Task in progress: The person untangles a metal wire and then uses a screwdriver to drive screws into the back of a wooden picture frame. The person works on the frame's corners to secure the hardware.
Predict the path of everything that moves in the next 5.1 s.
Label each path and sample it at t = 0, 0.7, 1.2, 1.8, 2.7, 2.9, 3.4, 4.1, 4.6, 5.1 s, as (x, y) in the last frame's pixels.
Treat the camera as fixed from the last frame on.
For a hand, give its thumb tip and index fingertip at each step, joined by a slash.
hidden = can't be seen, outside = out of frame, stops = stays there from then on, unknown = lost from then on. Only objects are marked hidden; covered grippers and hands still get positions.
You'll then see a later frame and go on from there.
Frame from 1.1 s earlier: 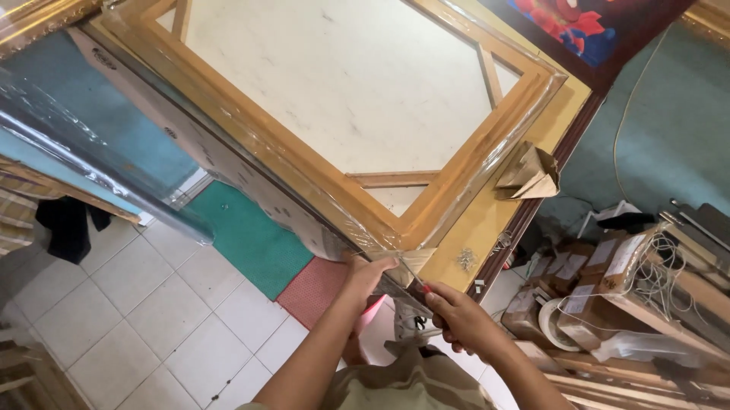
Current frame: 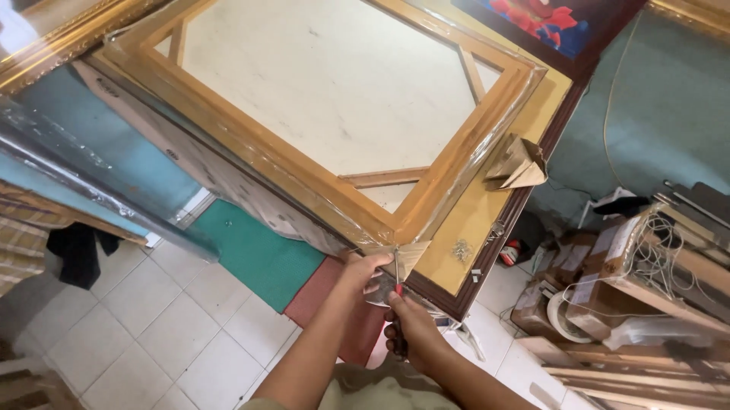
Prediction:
red-handled screwdriver: (398, 289) (395, 235) (421, 221) (473, 235) (399, 278) (396, 279) (390, 284) (411, 273) (399, 244) (478, 238)
left hand: (392, 259)/(385, 259) (364, 240)/(341, 200) (369, 237)/(347, 199) (382, 237)/(345, 201) (385, 250)/(344, 198) stops
right hand: (392, 292)/(389, 305) (384, 250)/(397, 253) (402, 242)/(405, 250) (456, 253)/(463, 253) (400, 288)/(399, 261) (392, 288)/(396, 262) (386, 290)/(387, 285) (389, 273)/(389, 286) (390, 250)/(402, 251) (457, 242)/(462, 247)

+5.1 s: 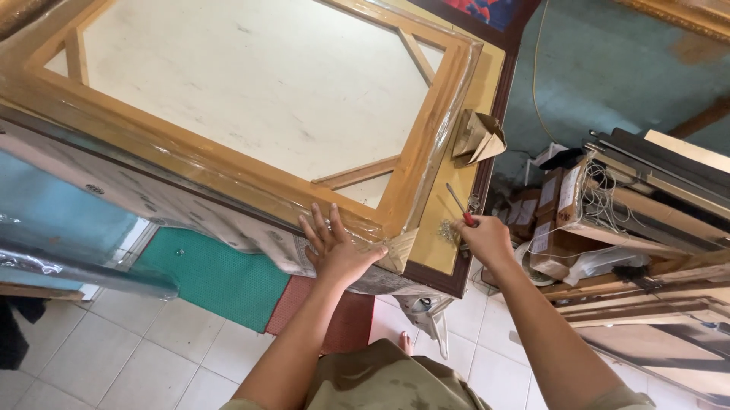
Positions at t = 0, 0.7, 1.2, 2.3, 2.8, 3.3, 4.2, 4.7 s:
red-handled screwdriver: (468, 218) (422, 287) (419, 290) (402, 300) (407, 297) (429, 244) (440, 249) (438, 250)
cardboard corner protector: (398, 251) (398, 251) (398, 251) (398, 251) (398, 251) (395, 255) (410, 285) (409, 289)
left hand: (391, 250)/(332, 207) (382, 255)/(332, 205) (382, 255)/(333, 204) (383, 256)/(333, 209) (384, 258)/(332, 210) (385, 258)/(335, 211) (365, 281)/(364, 284) (377, 287)/(383, 262)
right hand: (450, 226)/(453, 230) (424, 294)/(411, 274) (421, 297)/(411, 275) (397, 309)/(400, 285) (393, 303)/(399, 295) (408, 258)/(416, 242) (424, 269)/(427, 251) (425, 272)/(422, 253)

